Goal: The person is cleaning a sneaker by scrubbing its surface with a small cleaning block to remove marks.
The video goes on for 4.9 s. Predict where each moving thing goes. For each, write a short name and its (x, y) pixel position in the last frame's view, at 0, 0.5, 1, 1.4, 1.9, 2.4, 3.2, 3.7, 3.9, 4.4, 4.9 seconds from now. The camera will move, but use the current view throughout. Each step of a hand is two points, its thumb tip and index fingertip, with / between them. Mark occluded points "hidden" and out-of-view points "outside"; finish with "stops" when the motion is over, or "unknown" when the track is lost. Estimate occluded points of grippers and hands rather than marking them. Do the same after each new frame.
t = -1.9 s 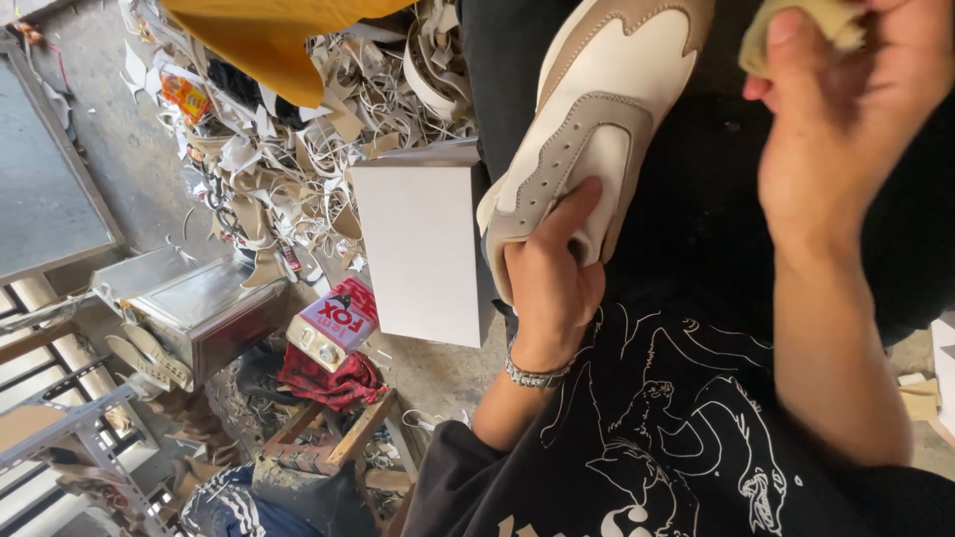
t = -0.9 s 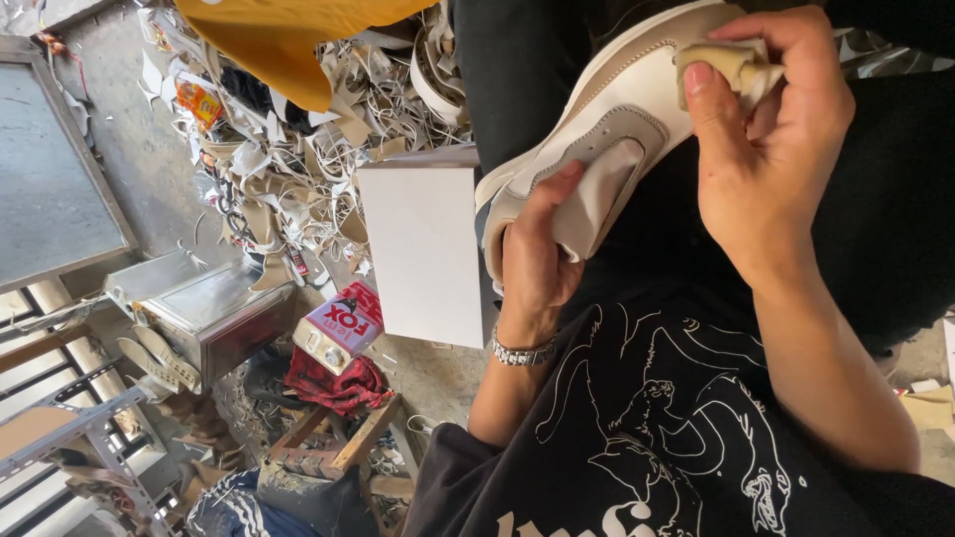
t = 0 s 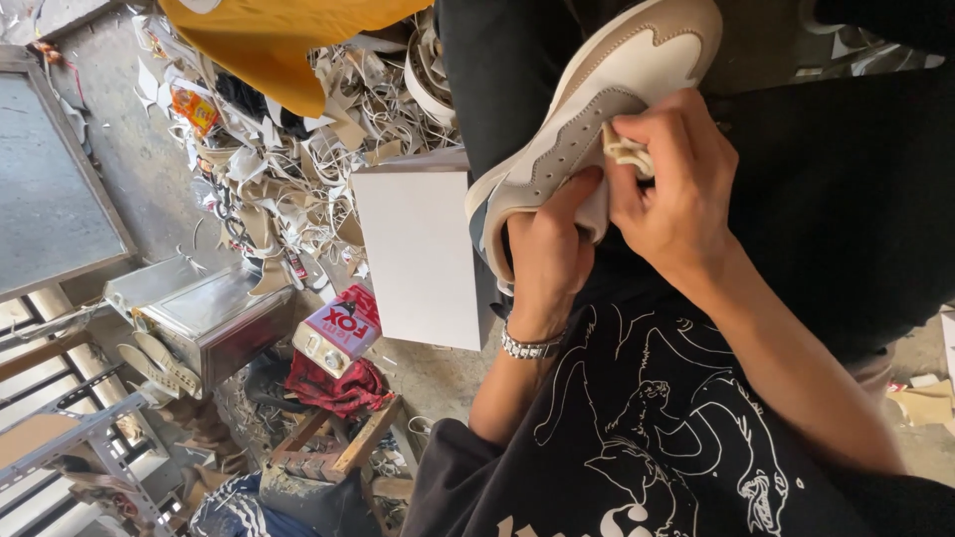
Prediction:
white and beige sneaker: (589, 131) (589, 128) (587, 131) (565, 119) (570, 113) (623, 202) (660, 180) (663, 184) (665, 185) (663, 190) (668, 212)
rolled beige rubber cleaning block: (627, 152) (693, 110) (763, 45) (624, 103) (613, 120) (834, 182) (718, 219) (843, 29) (800, 129) (781, 118) (810, 109)
left hand: (593, 176)/(596, 178) (586, 171)/(579, 157) (574, 184)/(567, 156) (509, 151)/(524, 135) (513, 136)/(534, 126) (512, 239)/(557, 215) (603, 179)/(653, 181) (619, 183)/(660, 183) (625, 184)/(665, 181) (631, 198)/(665, 221) (690, 231)/(704, 224)
right hand: (610, 133)/(622, 136) (657, 106)/(678, 94) (718, 44)/(743, 31) (602, 95)/(612, 90) (601, 99)/(607, 99) (802, 174)/(826, 159) (720, 205)/(717, 193) (831, 28)/(837, 22) (794, 104)/(806, 95) (753, 97)/(771, 95) (794, 84)/(807, 95)

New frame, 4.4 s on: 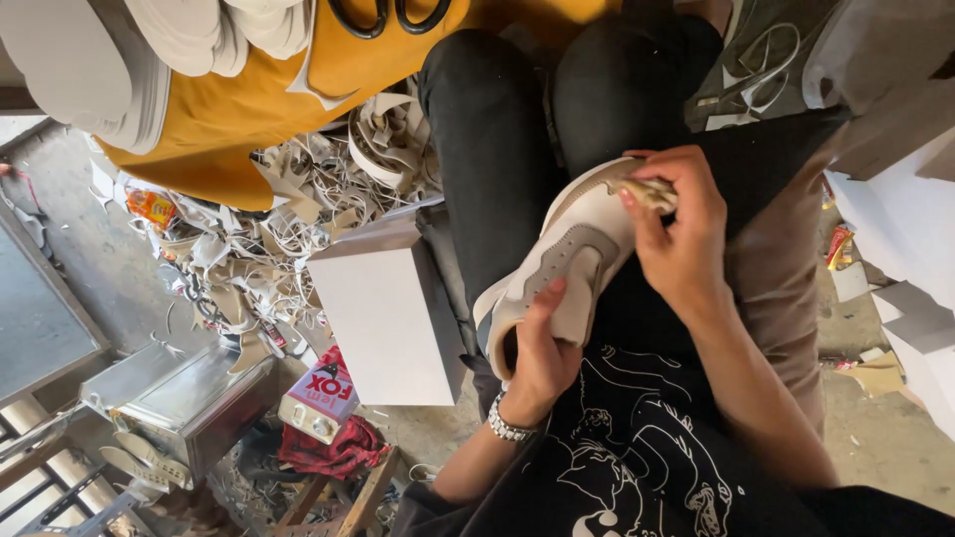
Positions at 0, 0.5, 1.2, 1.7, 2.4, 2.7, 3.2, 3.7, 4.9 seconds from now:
white and beige sneaker: (567, 261) (575, 280) (576, 281) (578, 269) (566, 268) (577, 285) (587, 301) (592, 323) (593, 315)
rolled beige rubber cleaning block: (648, 192) (668, 184) (707, 169) (724, 147) (633, 228) (688, 219) (641, 261) (618, 305) (706, 268)
left hand: (541, 273)/(575, 286) (594, 296)/(609, 283) (582, 300)/(603, 282) (548, 284)/(587, 262) (555, 279)/(584, 250) (623, 343)/(605, 275) (682, 370)/(640, 277) (683, 378)/(651, 296) (659, 393)/(641, 284)
right hand: (622, 178)/(636, 175) (649, 166)/(663, 172) (702, 159)/(702, 165) (705, 142)/(711, 147) (614, 224)/(624, 214) (652, 216)/(657, 211) (596, 272)/(623, 254) (598, 283)/(610, 280) (661, 267)/(680, 277)

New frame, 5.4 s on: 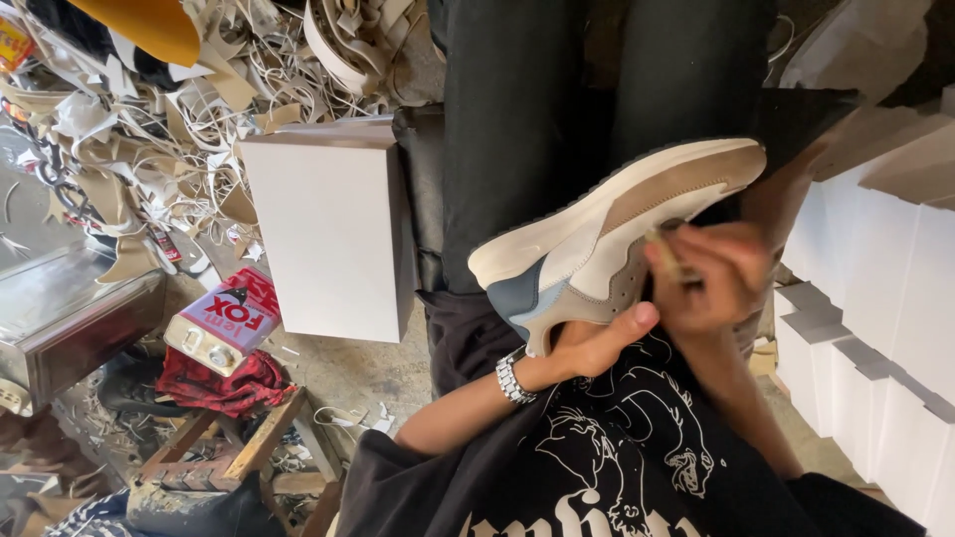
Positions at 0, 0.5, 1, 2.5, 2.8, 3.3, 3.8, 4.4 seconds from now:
white and beige sneaker: (604, 242) (605, 205) (612, 185) (603, 202) (613, 227) (619, 224) (629, 234) (621, 217)
rolled beige rubber cleaning block: (668, 258) (657, 240) (640, 295) (687, 224) (670, 260) (651, 246) (704, 175) (678, 227)
left hand: (670, 319)/(671, 256) (536, 215)/(632, 200) (492, 191)/(604, 176) (672, 284)/(649, 231) (661, 291)/(634, 294) (667, 291)/(693, 192) (583, 242)/(601, 195) (660, 341)/(690, 285)
right hand: (659, 263)/(687, 244) (651, 220)/(656, 224) (607, 268)/(624, 274) (685, 216)/(693, 203) (663, 249)/(661, 236) (652, 240)/(639, 230) (671, 193)/(658, 190) (678, 216)/(678, 218)

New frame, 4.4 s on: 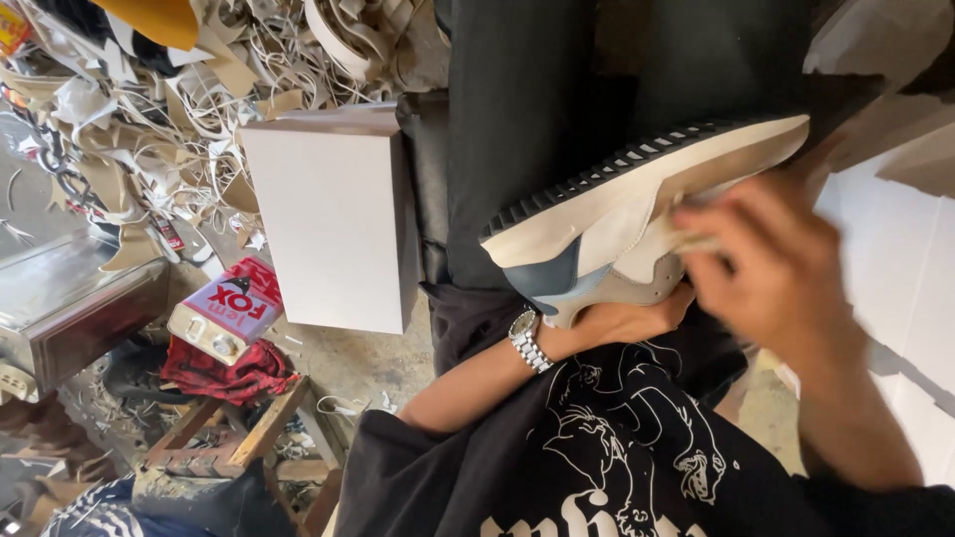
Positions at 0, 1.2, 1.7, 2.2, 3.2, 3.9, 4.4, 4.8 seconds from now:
white and beige sneaker: (627, 224) (564, 261) (566, 238) (563, 281) (524, 216) (540, 234) (611, 215) (616, 200)
rolled beige rubber cleaning block: (683, 234) (586, 245) (526, 272) (573, 195) (512, 212) (616, 11) (708, 244) (663, 297)
left hand: (663, 351)/(695, 295) (565, 277)/(531, 278) (543, 296)/(560, 275) (536, 325)/(554, 293) (530, 258)/(525, 220) (549, 241)/(474, 218) (619, 305)/(610, 291) (621, 302)/(601, 293)
right hand: (684, 223)/(684, 225) (581, 236)/(576, 232) (540, 233)/(531, 240) (564, 182)/(568, 190) (507, 182)/(508, 179) (585, 24)/(597, 24) (674, 230)/(694, 216) (658, 262)/(669, 237)

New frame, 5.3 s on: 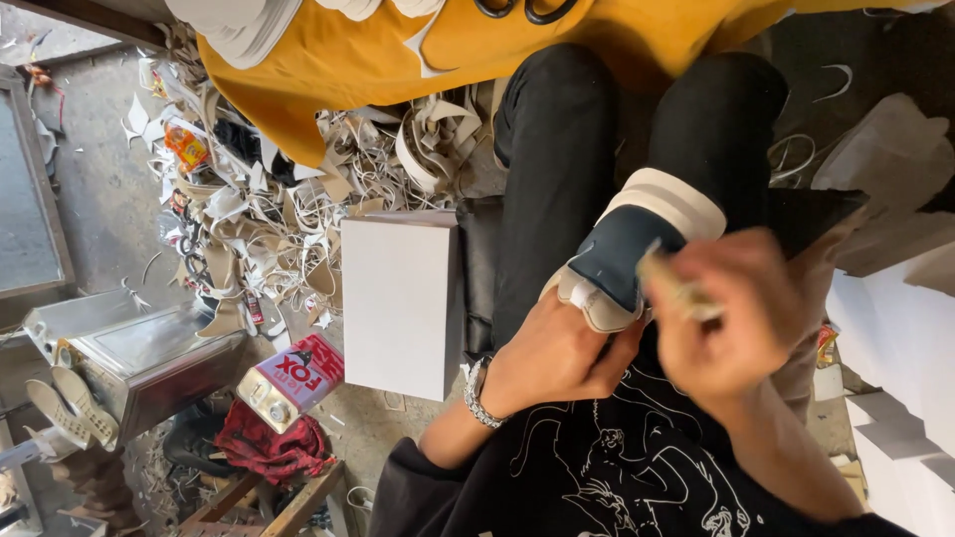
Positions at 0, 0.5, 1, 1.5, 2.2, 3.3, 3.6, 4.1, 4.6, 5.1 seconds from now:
white and beige sneaker: (630, 251) (672, 277) (736, 277) (711, 271) (711, 282) (706, 273) (707, 277) (705, 279) (699, 278) (698, 277)
rolled beige rubber cleaning block: (679, 289) (829, 203) outside (798, 326) (805, 354) (776, 350) (761, 361) (778, 356) (775, 337) (764, 347)
left hand: (630, 330)/(621, 323) (658, 343)/(638, 361) (742, 367)/(699, 365) (721, 355)/(692, 363) (746, 362)/(709, 362) (730, 339)/(692, 348) (733, 343)/(687, 348) (734, 353)/(694, 356) (723, 349)/(688, 356) (710, 342)/(677, 351)
right hand: (663, 270)/(676, 257) (807, 199)/(830, 204) outside/(933, 318) (767, 318)/(767, 311) (779, 331)/(791, 341) (747, 329)/(760, 331) (741, 336)/(755, 335) (762, 331)/(781, 338) (761, 310)/(779, 333) (759, 317)/(776, 335)

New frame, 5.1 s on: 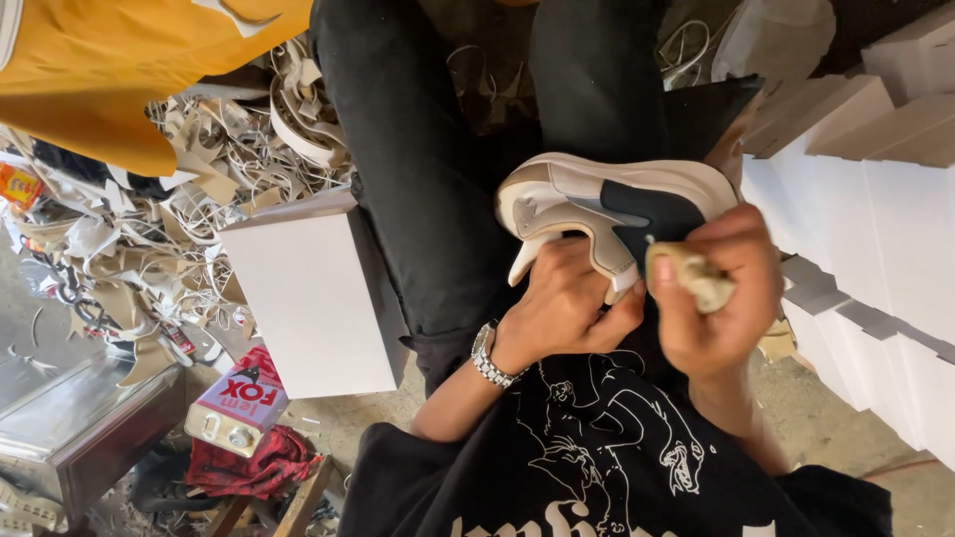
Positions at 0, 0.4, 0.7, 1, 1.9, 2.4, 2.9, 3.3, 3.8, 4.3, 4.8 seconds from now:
white and beige sneaker: (612, 212) (615, 212) (614, 209) (610, 209) (602, 209) (600, 208) (604, 209) (595, 207) (594, 210) (615, 236) (607, 226)
rolled beige rubber cleaning block: (689, 274) (675, 278) (679, 270) (710, 260) (708, 234) (695, 223) (698, 256) (684, 222) (691, 256) (752, 290) (683, 257)
left hand: (636, 280)/(606, 297) (633, 284)/(601, 301) (640, 283)/(606, 299) (640, 280)/(612, 297) (652, 283)/(622, 297) (654, 286)/(621, 297) (650, 279)/(618, 295) (647, 284)/(611, 297) (638, 283)/(611, 297) (631, 318)/(605, 326) (637, 321)/(605, 329)
right hand: (679, 244)/(700, 259) (653, 246)/(679, 256) (666, 240)/(690, 259) (677, 234)/(699, 247) (669, 217)/(696, 236) (669, 199)/(692, 228) (680, 228)/(700, 250) (654, 216)/(676, 234) (654, 231)/(680, 244) (716, 271)/(742, 258) (653, 247)/(679, 270)

